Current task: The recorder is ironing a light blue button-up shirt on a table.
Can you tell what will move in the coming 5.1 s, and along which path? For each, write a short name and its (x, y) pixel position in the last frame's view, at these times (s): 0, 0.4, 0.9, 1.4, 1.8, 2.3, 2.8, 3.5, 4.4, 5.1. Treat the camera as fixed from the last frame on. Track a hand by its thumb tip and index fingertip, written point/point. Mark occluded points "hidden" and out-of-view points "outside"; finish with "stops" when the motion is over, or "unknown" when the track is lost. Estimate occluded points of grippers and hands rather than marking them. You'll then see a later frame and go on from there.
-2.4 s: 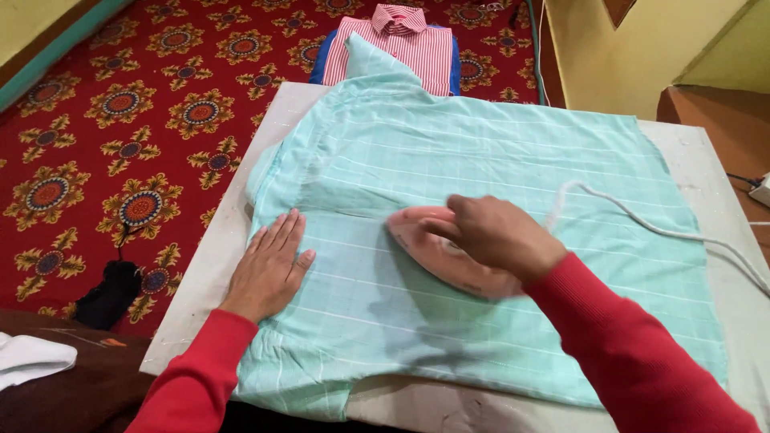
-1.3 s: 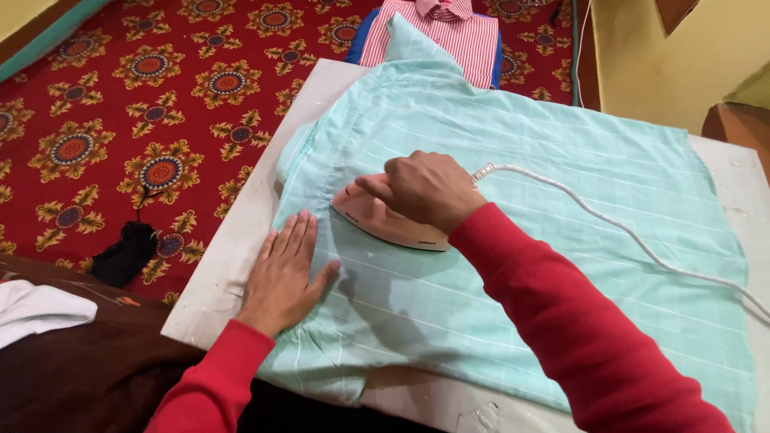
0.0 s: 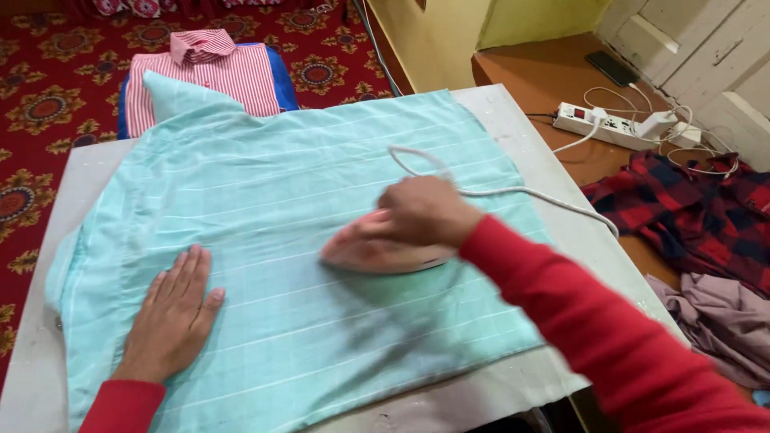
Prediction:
pink clothes iron: (391, 247) (520, 210) (398, 268) (505, 220) (421, 318) (550, 321) (324, 413) (435, 351) (594, 293) (559, 273)
light blue checked shirt: (295, 247) (295, 247) (295, 247) (295, 247) (295, 247) (295, 247) (325, 257) (315, 236) stops
left hand: (217, 293)/(202, 252) (217, 296)/(195, 255) (592, 374)/(556, 328) (632, 413)/(609, 339) (279, 333)/(277, 327) outside/(158, 374) outside (189, 394)/(194, 355) (181, 326)/(159, 284) (216, 314)/(191, 266)
right hand: (361, 232)/(395, 227) (510, 186)/(528, 192) (370, 254)/(397, 247) (488, 202)/(500, 206) (387, 300)/(427, 299) (541, 305)/(593, 301) (290, 417)/(300, 396) (411, 352)/(436, 332) (586, 251)/(600, 243) (560, 226)/(584, 232)

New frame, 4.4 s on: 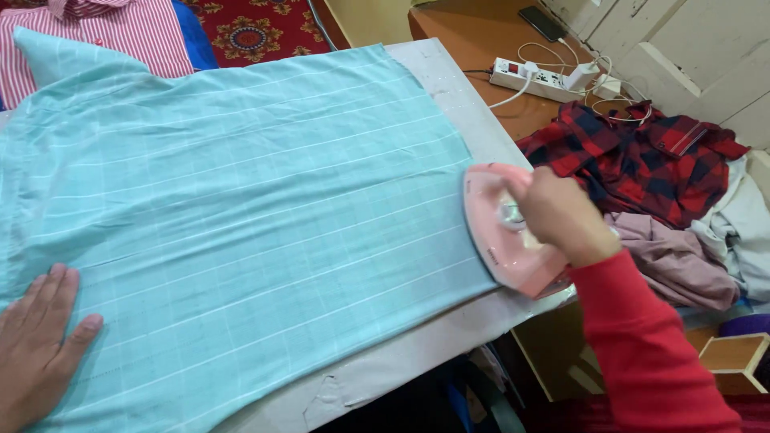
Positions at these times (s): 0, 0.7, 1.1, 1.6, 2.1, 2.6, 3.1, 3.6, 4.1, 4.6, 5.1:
pink clothes iron: (515, 229) (483, 214) (495, 192) (380, 156) (342, 69) (245, 100) (186, 177) (134, 115) (65, 98) (44, 124) (59, 159)
left hand: (97, 315)/(62, 274) (137, 297)/(98, 249) (141, 299)/(94, 255) (203, 217)/(177, 176) (105, 156)/(67, 125) (30, 117)/(1, 124) (171, 311)/(81, 291) (157, 325)/(146, 299) (197, 309)/(194, 282) outside outside
right hand: (505, 190)/(518, 182) (480, 168)/(504, 173) (484, 147)/(510, 152) (359, 125)/(382, 120) (311, 46)/(343, 50) (211, 91)/(253, 77) (140, 171)/(203, 150) (77, 105)/(144, 96) outside/(62, 78) outside/(34, 107) outside/(61, 136)

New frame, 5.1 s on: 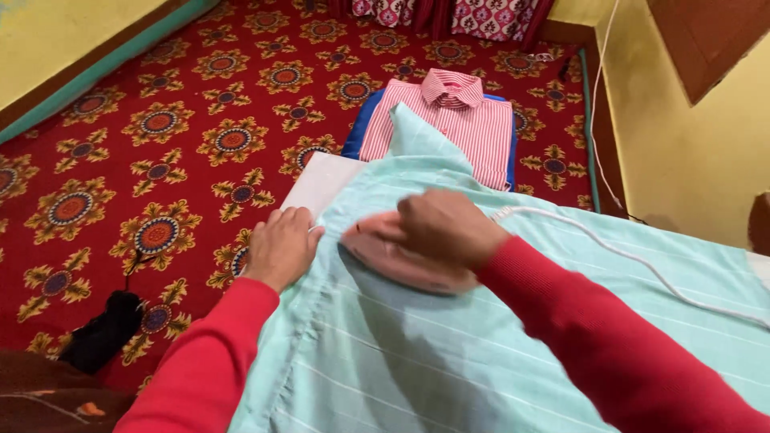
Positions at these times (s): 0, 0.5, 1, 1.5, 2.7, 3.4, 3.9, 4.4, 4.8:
pink clothes iron: (411, 255) (470, 251) (588, 260) (611, 260) (660, 290) (749, 304) (754, 377) outside outside
left hand: (322, 231)/(307, 226) (392, 206)/(385, 187) (401, 219)/(381, 187) (463, 182)/(463, 170) (397, 234)/(371, 191) (518, 334)/(500, 271) outside/(628, 430) outside/(480, 400) (244, 368)/(217, 337)
right hand: (378, 234)/(420, 233) (440, 212)/(477, 229) (575, 230)/(575, 218) (584, 231)/(584, 223) (648, 253)/(655, 248) (742, 261)/(739, 260) (713, 344)/(732, 339) outside outside

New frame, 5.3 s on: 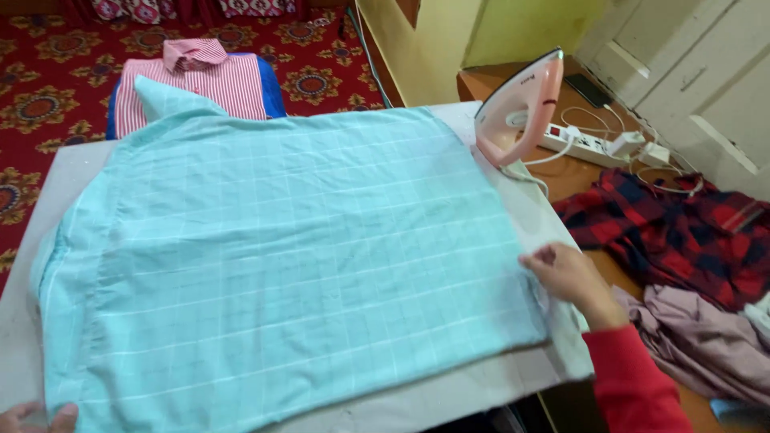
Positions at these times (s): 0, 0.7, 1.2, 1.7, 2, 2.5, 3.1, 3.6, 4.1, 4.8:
light blue checked shirt: (289, 247) (311, 243) (304, 257) (314, 261) (311, 253) (308, 238) (317, 219) (297, 235) stops
left hand: (74, 394)/(32, 400) outside outside (42, 293)/(22, 298) (113, 173)/(106, 180) (149, 151)/(132, 159) (246, 131)/(241, 128) (257, 172)/(259, 142) (213, 166)/(193, 138) (187, 210)/(171, 182)
right hand: (523, 260)/(539, 264) (543, 324)/(542, 325) (550, 347)/(563, 344) (499, 203)/(506, 206) (435, 119)/(428, 117) (414, 118)/(411, 111) (309, 142)/(302, 130) (314, 155)/(313, 123) (371, 142)/(377, 117) (377, 181)/(383, 150)

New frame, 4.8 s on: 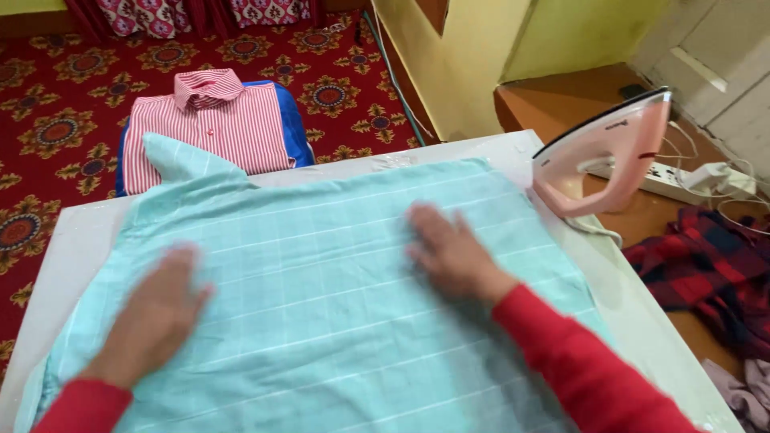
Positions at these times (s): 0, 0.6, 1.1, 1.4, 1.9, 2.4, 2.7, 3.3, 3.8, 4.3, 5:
pink clothes iron: (599, 159) (599, 159) (444, 235) (362, 271) (344, 232) (350, 232) (348, 239) (217, 318) (266, 315) (447, 265) (218, 201)
left hand: (203, 291)/(184, 255) (222, 351)/(189, 303) (270, 384)/(215, 338) outside/(234, 379) outside/(349, 405) outside/(346, 408) outside/(343, 406) outside/(309, 387) (222, 418)/(145, 380) (218, 423)/(139, 384) (192, 292)/(123, 273)
right hand: (421, 244)/(427, 204) (578, 202)/(632, 199) (434, 225)/(456, 218) (342, 265)/(371, 244) (323, 223)/(360, 209) (350, 225)/(360, 207) (355, 243)/(356, 220) (188, 306)/(236, 274) (242, 309)/(299, 282) (431, 262)/(455, 249) (187, 184)/(232, 172)

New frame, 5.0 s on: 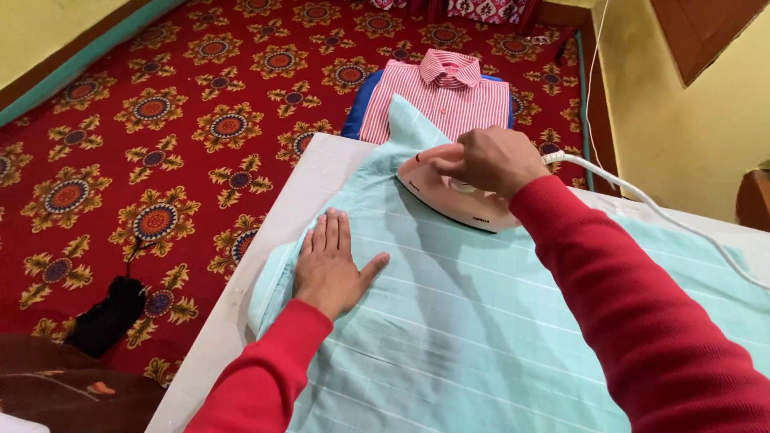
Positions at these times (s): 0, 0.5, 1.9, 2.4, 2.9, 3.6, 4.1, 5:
pink clothes iron: (460, 190) (422, 182) (482, 289) (465, 228) (604, 269) (559, 226) (559, 269) (667, 316)
light blue checked shirt: (481, 325) (481, 325) (481, 325) (481, 325) (481, 325) (496, 325) stops
left hand: (384, 254)/(337, 211) (397, 288)/(330, 221) (351, 291)/(308, 252) (403, 211)/(394, 182) (390, 189)/(354, 160) (470, 158)/(460, 153) (428, 228)/(420, 189) (506, 287)/(492, 233)
right hand: (435, 162)/(469, 166) (389, 163)/(431, 164) (455, 284)/(495, 268) (455, 197)/(469, 190) (596, 243)/(618, 224) (540, 183)/(556, 198) (544, 227)/(567, 235) (659, 265)/(679, 276)

